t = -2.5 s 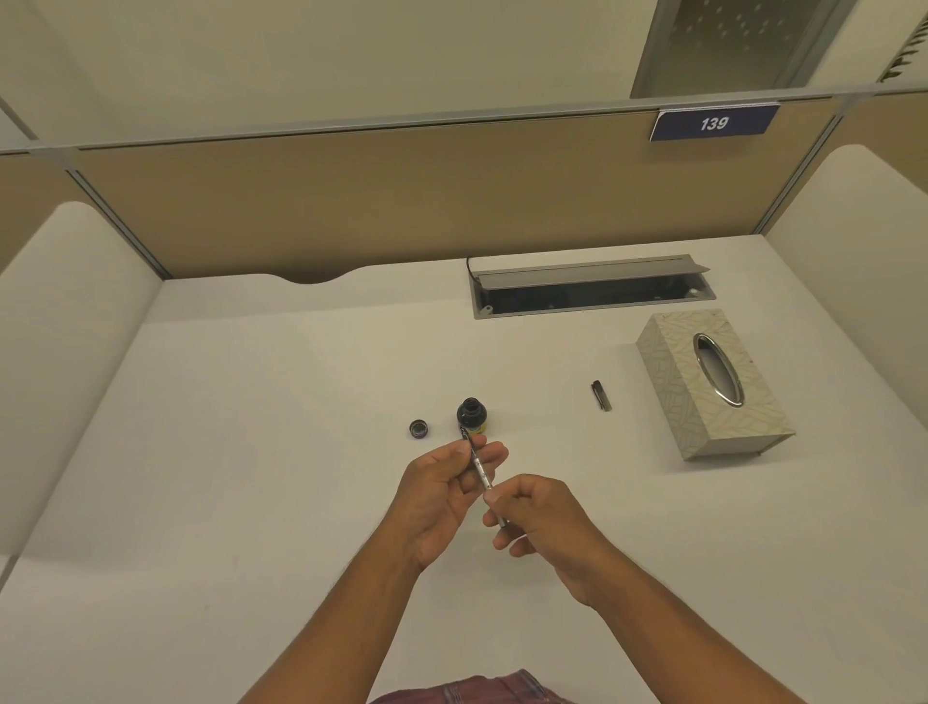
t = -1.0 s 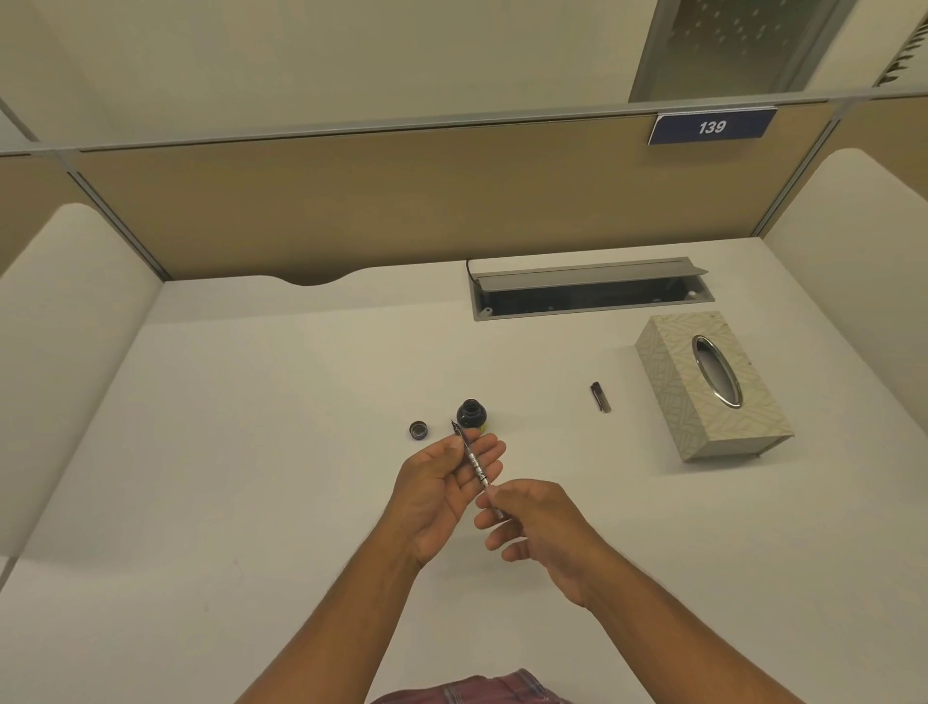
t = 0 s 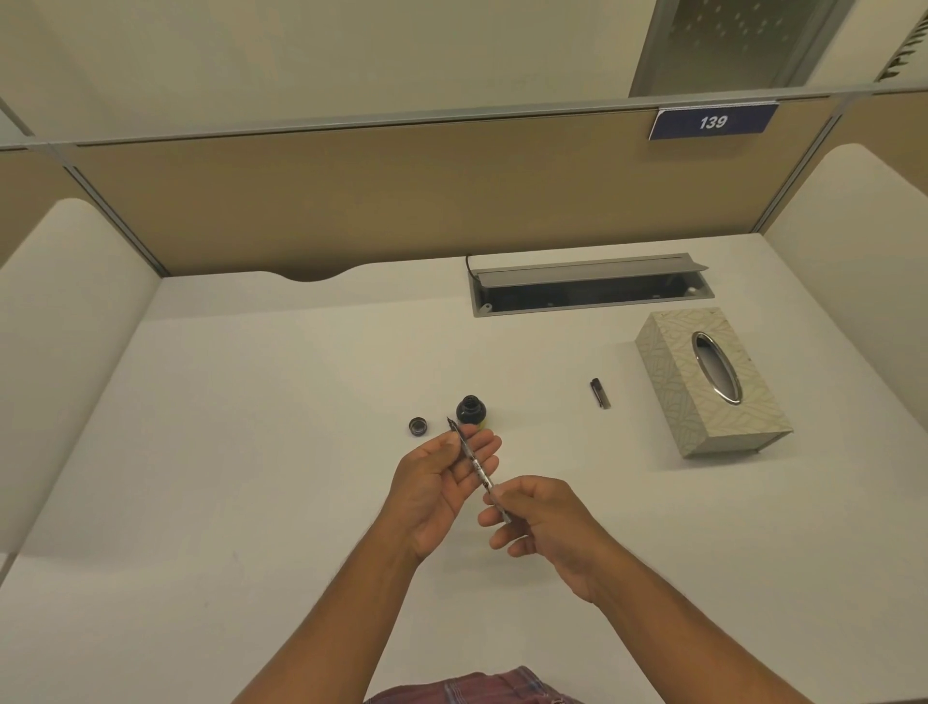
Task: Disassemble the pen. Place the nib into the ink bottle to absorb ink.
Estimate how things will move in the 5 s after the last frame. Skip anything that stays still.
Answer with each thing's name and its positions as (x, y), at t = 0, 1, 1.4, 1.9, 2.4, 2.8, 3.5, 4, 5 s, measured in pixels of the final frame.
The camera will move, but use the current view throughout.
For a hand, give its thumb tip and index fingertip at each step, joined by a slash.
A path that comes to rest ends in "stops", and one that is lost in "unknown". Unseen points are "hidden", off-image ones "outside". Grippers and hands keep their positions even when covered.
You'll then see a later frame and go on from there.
pen nib section with red-tipped converter: (460, 437) (455, 451) (459, 451) (467, 453) (475, 452) (490, 423) (480, 374) (472, 385) (473, 385)
silver pen barrel: (489, 485) (561, 454) (561, 459) (560, 453) (561, 466) stops
left hand: (455, 440)/(478, 434) (442, 443)/(463, 439) (447, 444)/(467, 440) (453, 445)/(473, 440) (464, 449)/(484, 443) (432, 432)/(442, 436) (445, 366)/(469, 366) (459, 392)/(472, 393) (467, 395)/(478, 389)
right hand: (498, 488)/(485, 503) (560, 466)/(564, 475) (562, 470)/(570, 479) (539, 461)/(542, 482) (495, 485)/(496, 500) (521, 443)/(521, 450) (489, 345)/(491, 351) (468, 360)/(470, 363) (479, 362)/(472, 364)

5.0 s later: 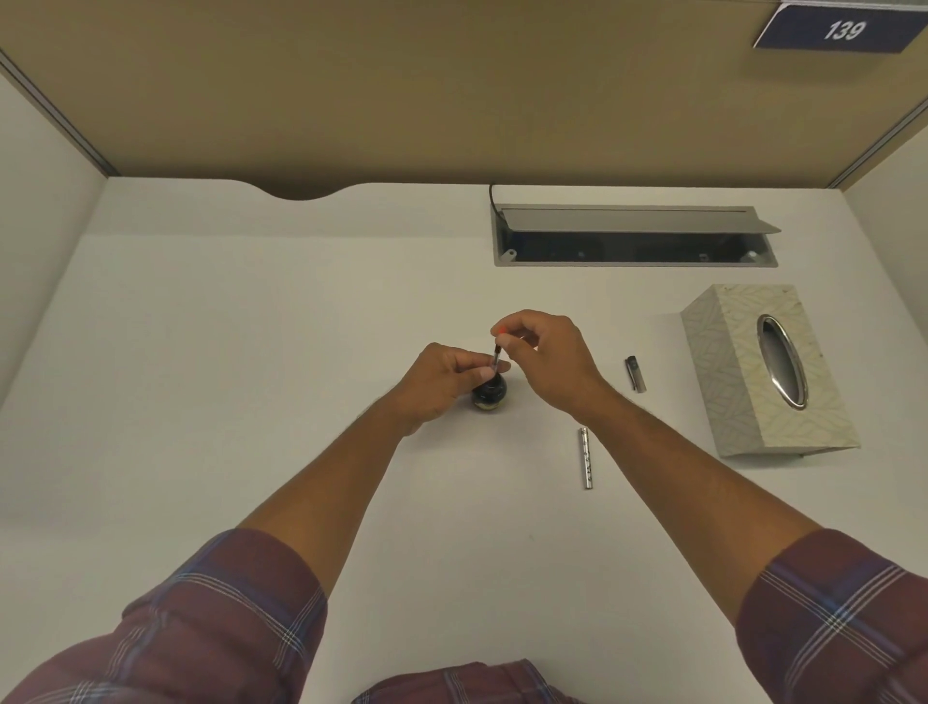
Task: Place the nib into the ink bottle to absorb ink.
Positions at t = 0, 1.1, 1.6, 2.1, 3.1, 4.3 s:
left hand: (486, 371)/(500, 363) (487, 371)/(499, 365) (486, 362)/(509, 352) (493, 363)/(507, 350) (495, 356)/(506, 340) (491, 375)/(502, 356)
right hand: (508, 336)/(497, 336) (505, 340)/(501, 340) (510, 331)/(498, 329) (505, 328)/(506, 319) (497, 314)/(506, 310) (508, 323)/(503, 322)

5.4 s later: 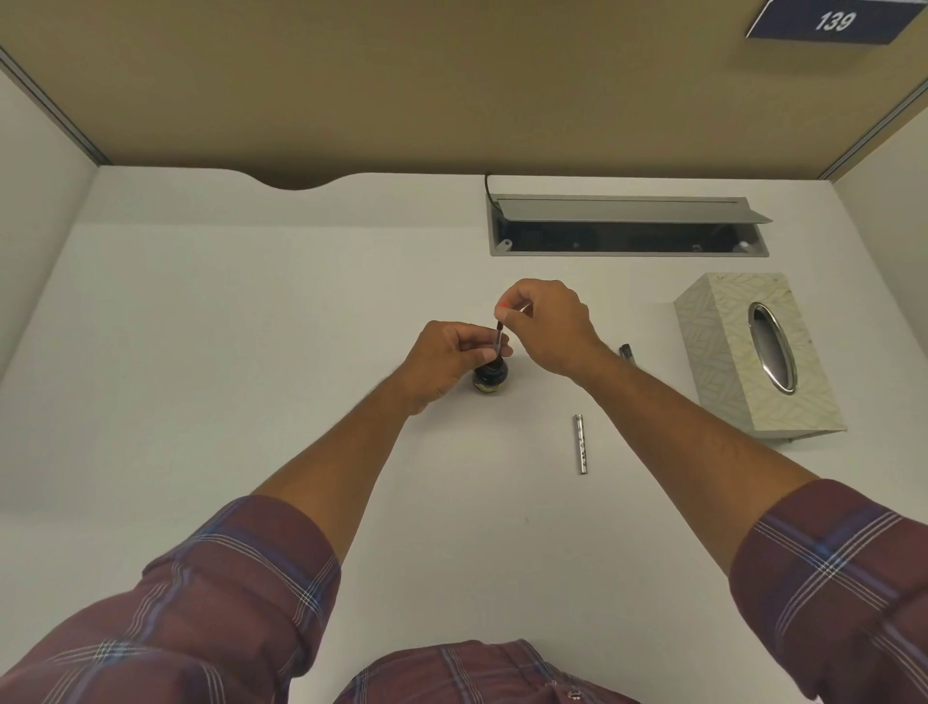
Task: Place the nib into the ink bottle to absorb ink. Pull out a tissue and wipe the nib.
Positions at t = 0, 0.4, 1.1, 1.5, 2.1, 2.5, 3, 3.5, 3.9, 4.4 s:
pen nib section with red-tipped converter: (499, 340) (498, 340) (501, 345) (501, 346) (504, 344) (516, 354) (522, 382) (530, 392) (550, 400) (665, 420)
left hand: (486, 355)/(498, 340) (486, 354)/(498, 340) (487, 360)/(500, 342) (486, 359)/(499, 344) (477, 347)/(488, 330) (451, 368)/(459, 363) (509, 391)/(525, 391) (521, 396)/(535, 388) (544, 403)/(564, 400) (656, 425)/(676, 424)
right hand: (497, 308)/(497, 315) (495, 308)/(499, 312) (498, 316)/(503, 318) (512, 309)/(504, 318) (519, 306)/(514, 312) (544, 344)/(539, 343) (548, 405)/(544, 400) (545, 439)/(547, 437) (568, 441)/(563, 441) (680, 455)/(661, 457)

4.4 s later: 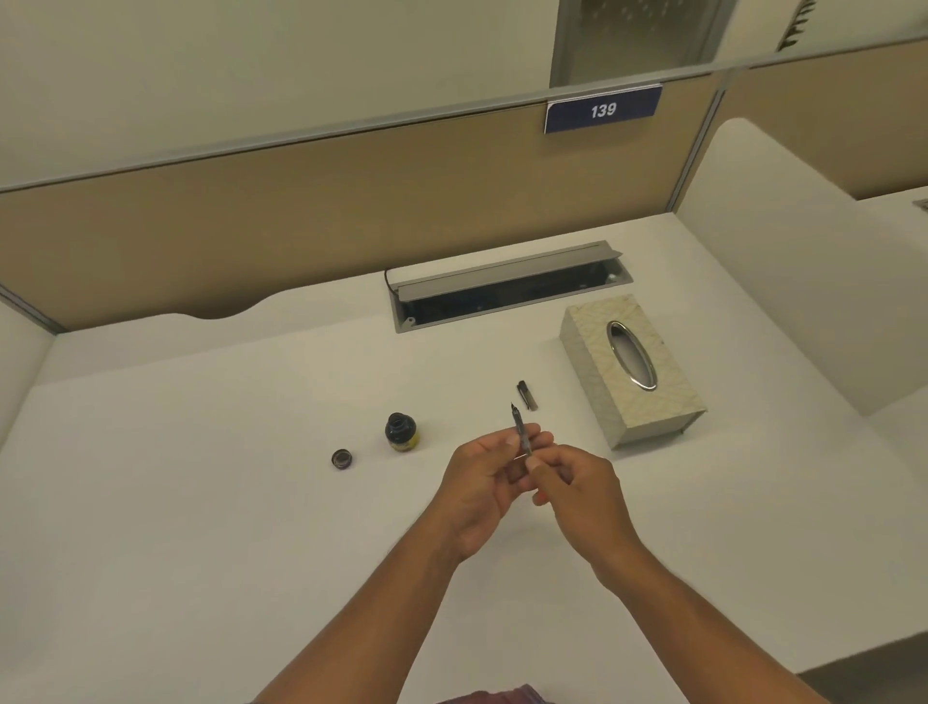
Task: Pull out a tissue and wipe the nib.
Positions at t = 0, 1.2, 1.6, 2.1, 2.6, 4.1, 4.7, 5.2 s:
pen nib section with red-tipped converter: (522, 434) (685, 371) (682, 374) (677, 374) (640, 355) (442, 473) (424, 438) (427, 439)
white tissue: hidden hidden hidden (640, 324) (581, 360) (431, 425) (402, 422) (418, 423)
left hand: (517, 440)/(538, 436) (636, 368)/(625, 363) (637, 347)/(632, 344) (619, 312)/(619, 316) (563, 358)/(566, 357) (409, 431)/(422, 422) (393, 434)/(394, 424) (388, 423)/(409, 414)
right hand: (537, 461)/(522, 466) (692, 398)/(682, 400) (688, 398)/(678, 401) (682, 398)/(671, 400) (650, 386)/(641, 388) (443, 480)/(438, 494) (444, 464)/(436, 473) (446, 462)/(441, 475)

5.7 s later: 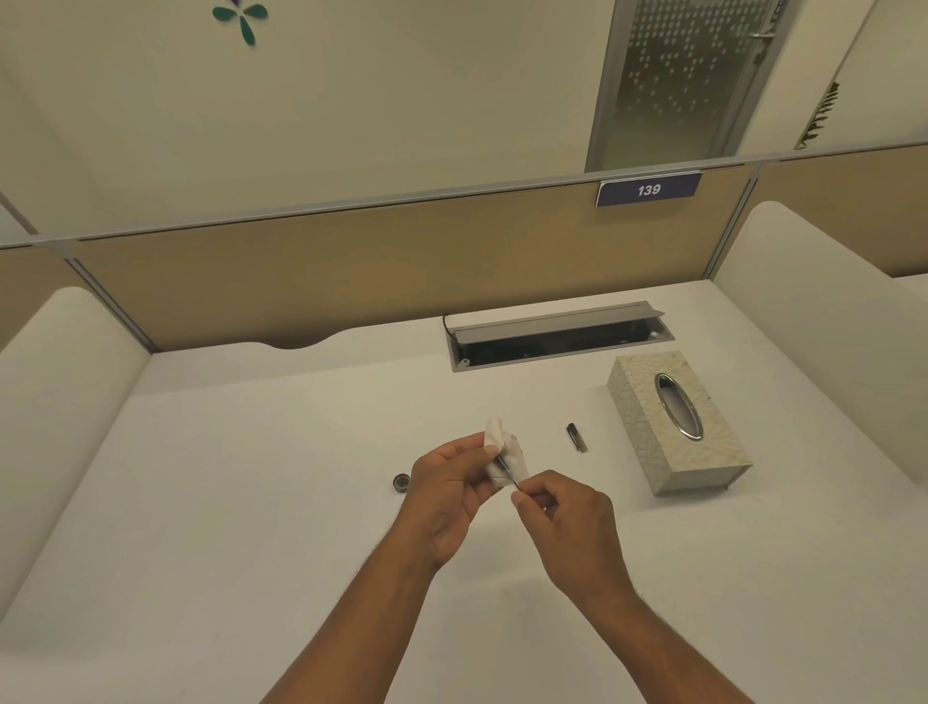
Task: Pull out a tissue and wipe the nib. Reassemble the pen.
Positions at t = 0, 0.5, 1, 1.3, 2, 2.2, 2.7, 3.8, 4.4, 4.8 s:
pen nib section with red-tipped converter: (509, 473) (518, 469) (503, 463) (506, 466) (511, 491) (526, 500) (572, 508) (603, 500) (538, 511) (512, 510)
silver pen barrel: (549, 507) (549, 507) (549, 507) (549, 507) (549, 507) (549, 507) (549, 507) (537, 468) (501, 459) (470, 458)
white tissue: (503, 451) (476, 448) (493, 454) (493, 447) (483, 460) (477, 473) (497, 521) (549, 490) (514, 466) (483, 465)
left hand: (492, 452)/(501, 445) (465, 452)/(466, 438) (467, 468)/(485, 447) (470, 452)/(475, 432) (478, 463)/(470, 453) (475, 476)/(468, 467) (493, 517)/(504, 510) (539, 455)/(546, 461) (487, 445)/(504, 449) (460, 445)/(480, 449)
right hand: (519, 490)/(517, 496) (540, 494)/(534, 500) (520, 484)/(515, 494) (522, 486)/(517, 496) (529, 515)/(529, 525) (543, 528)/(541, 535) (582, 536)/(580, 540) (616, 528)/(614, 536) (554, 534)/(552, 546) (526, 535)/(525, 548)

